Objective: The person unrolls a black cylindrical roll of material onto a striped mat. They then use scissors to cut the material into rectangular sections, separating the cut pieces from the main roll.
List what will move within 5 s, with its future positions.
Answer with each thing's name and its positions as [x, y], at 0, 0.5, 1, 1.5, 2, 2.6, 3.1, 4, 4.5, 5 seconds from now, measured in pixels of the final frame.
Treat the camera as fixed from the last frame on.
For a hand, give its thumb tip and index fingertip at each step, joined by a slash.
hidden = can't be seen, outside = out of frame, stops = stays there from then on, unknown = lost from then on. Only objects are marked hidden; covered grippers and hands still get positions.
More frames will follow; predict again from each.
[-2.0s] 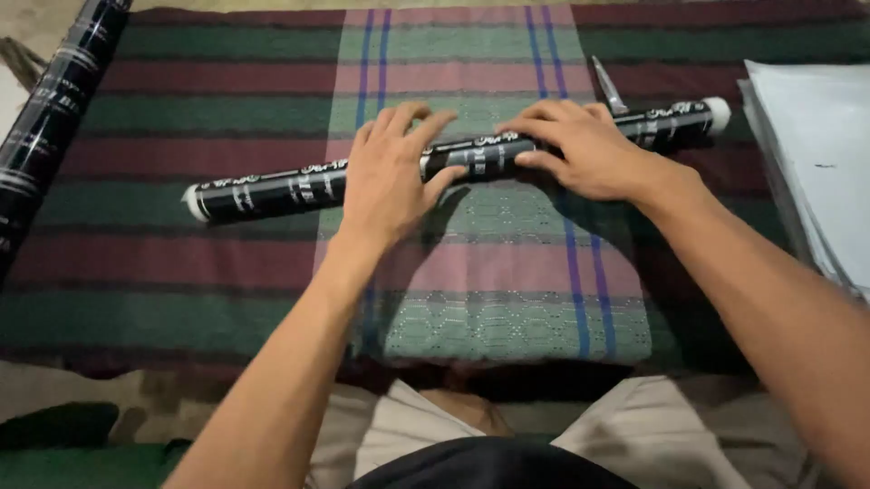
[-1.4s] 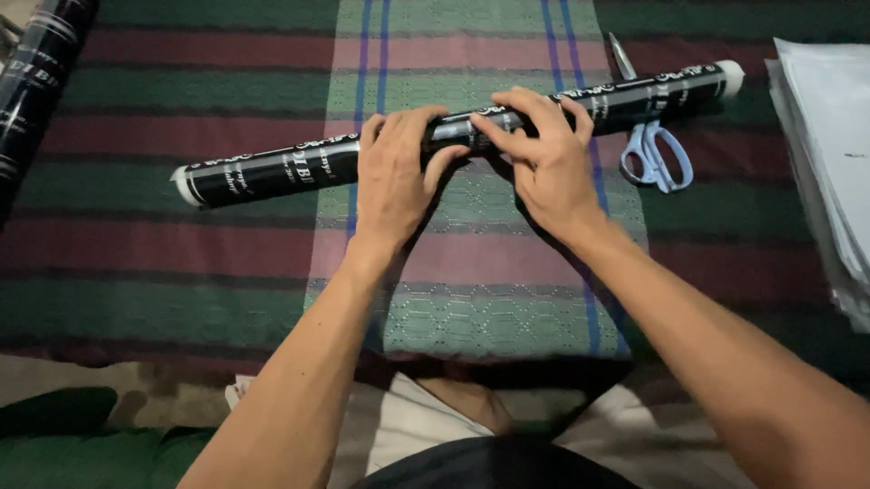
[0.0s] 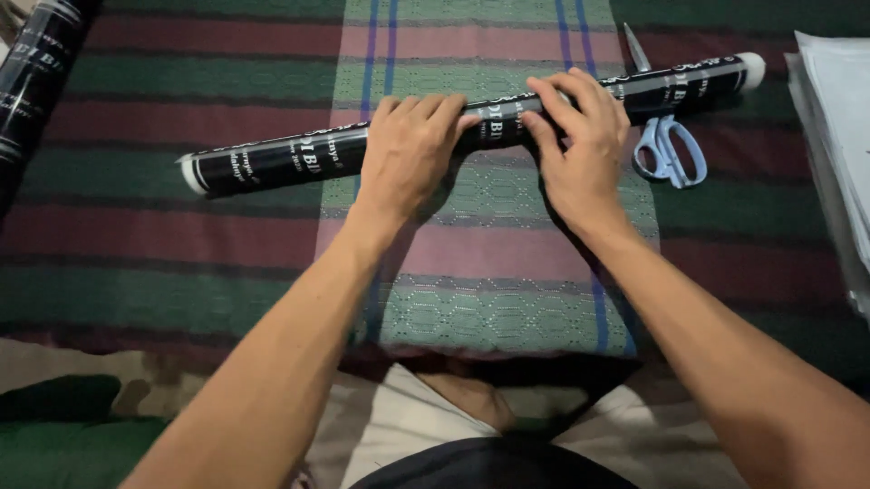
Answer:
left hand: [478, 115]/[461, 111] [513, 115]/[449, 128] [512, 139]/[474, 110] [511, 142]/[473, 104] [514, 141]/[473, 106] [507, 137]/[475, 102] [508, 136]/[477, 104] [499, 153]/[470, 116] stops
right hand: [528, 111]/[531, 83] [551, 105]/[532, 86] [536, 112]/[538, 104] [526, 120]/[525, 122] [516, 124]/[520, 107] [520, 126]/[529, 105] [516, 128]/[522, 110] [511, 138]/[521, 124] [507, 132]/[525, 103] [508, 135]/[519, 115]

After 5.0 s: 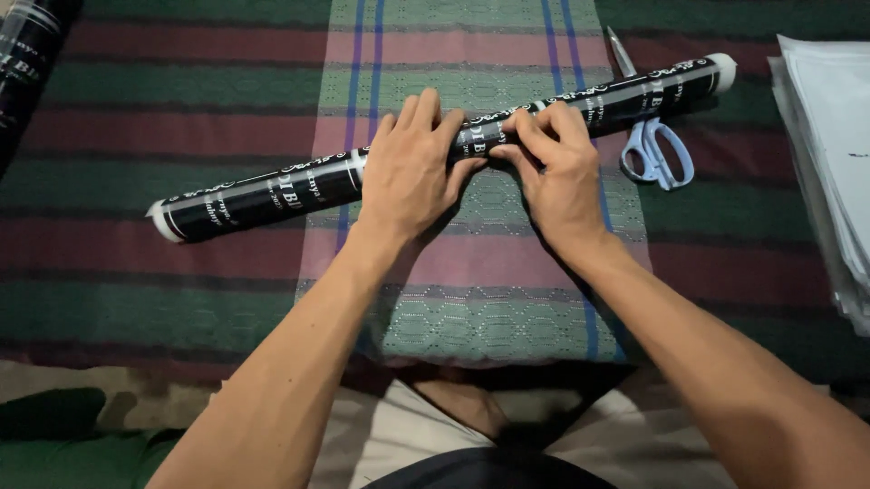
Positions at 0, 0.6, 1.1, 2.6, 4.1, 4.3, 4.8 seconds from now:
black roll with white print: [451, 145] [452, 145] [450, 144] [436, 145] [435, 139] stops
left hand: [485, 160]/[460, 121] [483, 162]/[458, 119] [485, 155]/[456, 119] [477, 144]/[441, 108] stops
right hand: [494, 143]/[505, 122] [501, 137]/[507, 126] [491, 149]/[499, 151] [473, 144]/[483, 139] [480, 117]/[492, 100] [478, 123]/[486, 105] [477, 117]/[491, 111]

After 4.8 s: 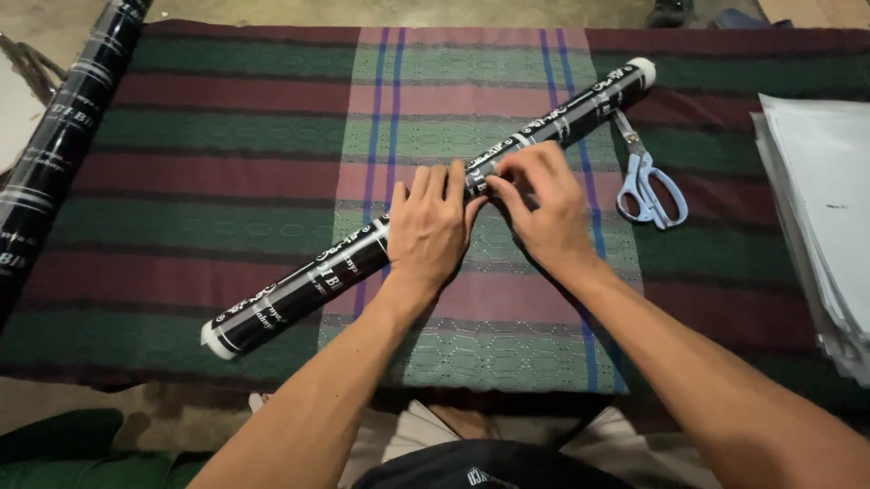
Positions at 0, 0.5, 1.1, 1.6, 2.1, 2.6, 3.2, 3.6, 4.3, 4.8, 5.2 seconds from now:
left hand: [486, 194]/[456, 162] [483, 195]/[462, 159] [483, 198]/[467, 166] [482, 201]/[467, 167] [486, 196]/[456, 164] [488, 195]/[452, 163] [474, 190]/[439, 142] [474, 197]/[449, 156] [481, 194]/[463, 154] [478, 195]/[472, 158] [453, 197]/[466, 157]
right hand: [486, 176]/[499, 170] [500, 172]/[502, 168] [510, 179]/[510, 182] [506, 191]/[509, 191] [491, 181]/[497, 170] [491, 184]/[494, 188] [480, 197]/[481, 198] [519, 171]/[533, 165] [543, 157]/[537, 148] [518, 159]/[525, 156] [522, 83]/[617, 24]

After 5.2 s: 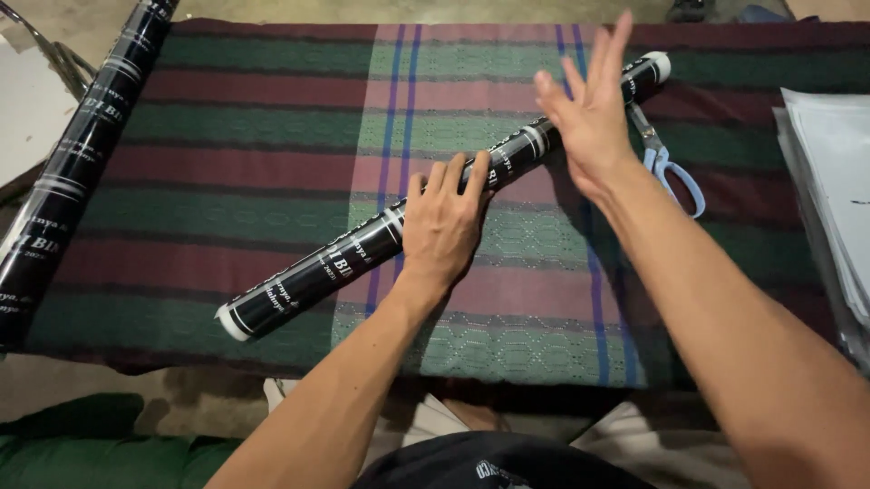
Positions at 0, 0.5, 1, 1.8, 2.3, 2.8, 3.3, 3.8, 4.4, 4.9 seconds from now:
left hand: [466, 191]/[479, 151] [497, 191]/[467, 156] [493, 191]/[478, 166] [495, 194]/[481, 170] [495, 191]/[473, 167] [502, 198]/[474, 161] [498, 197]/[473, 162] stops
right hand: [536, 77]/[633, 17] [494, 169]/[499, 151] [496, 176]/[503, 161] [502, 184]/[506, 170] [503, 183]/[507, 166] [503, 187]/[505, 173] [504, 187]/[505, 180] [503, 190]/[505, 177] [499, 191]/[503, 170] [497, 196]/[499, 187]

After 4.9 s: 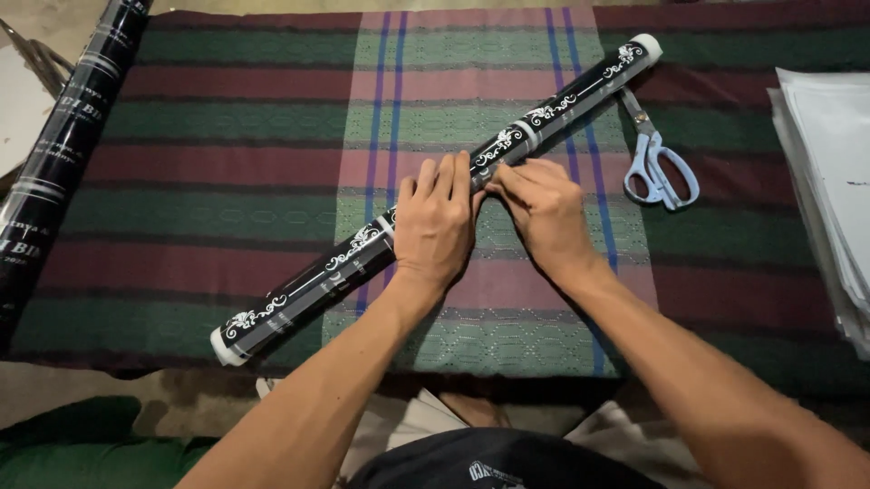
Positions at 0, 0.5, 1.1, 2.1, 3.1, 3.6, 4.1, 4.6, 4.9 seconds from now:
right hand: [487, 186]/[489, 177] [489, 182]/[490, 165] [487, 183]/[489, 162] [488, 186]/[491, 168] [490, 182]/[501, 158] [489, 182]/[496, 161] [497, 174]/[505, 153] [494, 167]/[495, 163] [498, 160]/[502, 165]

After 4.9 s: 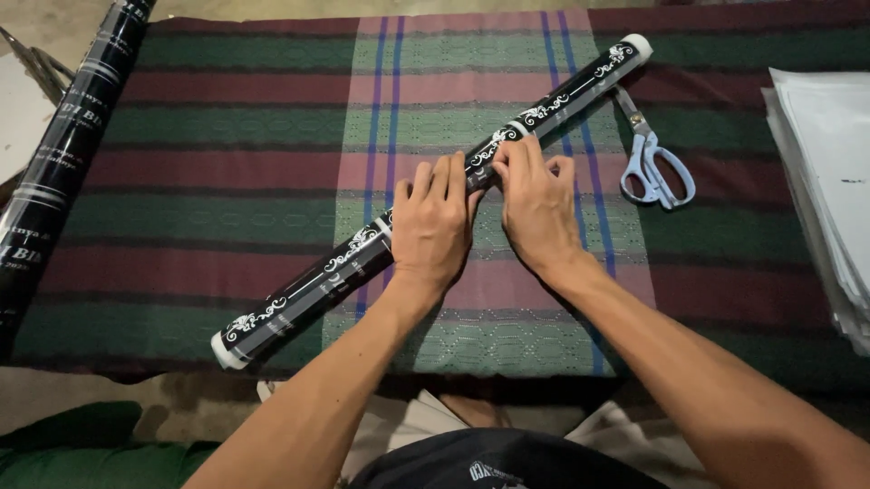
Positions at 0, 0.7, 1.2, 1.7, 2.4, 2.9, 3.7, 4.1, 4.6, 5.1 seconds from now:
black roll with white print: [453, 183] [453, 181] [454, 179] [448, 176] [441, 172] stops
left hand: [482, 188]/[459, 152] [481, 186]/[458, 152] [482, 183]/[455, 150] [478, 177]/[442, 143] [469, 164]/[439, 155] [459, 188]/[438, 148] [460, 180]/[427, 148] stops
right hand: [494, 162]/[498, 167] [489, 165]/[491, 162] [491, 172]/[491, 175] [500, 179]/[491, 187] [482, 169]/[494, 149] [468, 172]/[476, 149] [471, 156]/[477, 168] [489, 180]/[491, 189] [505, 171]/[511, 169] [509, 171]/[510, 152]

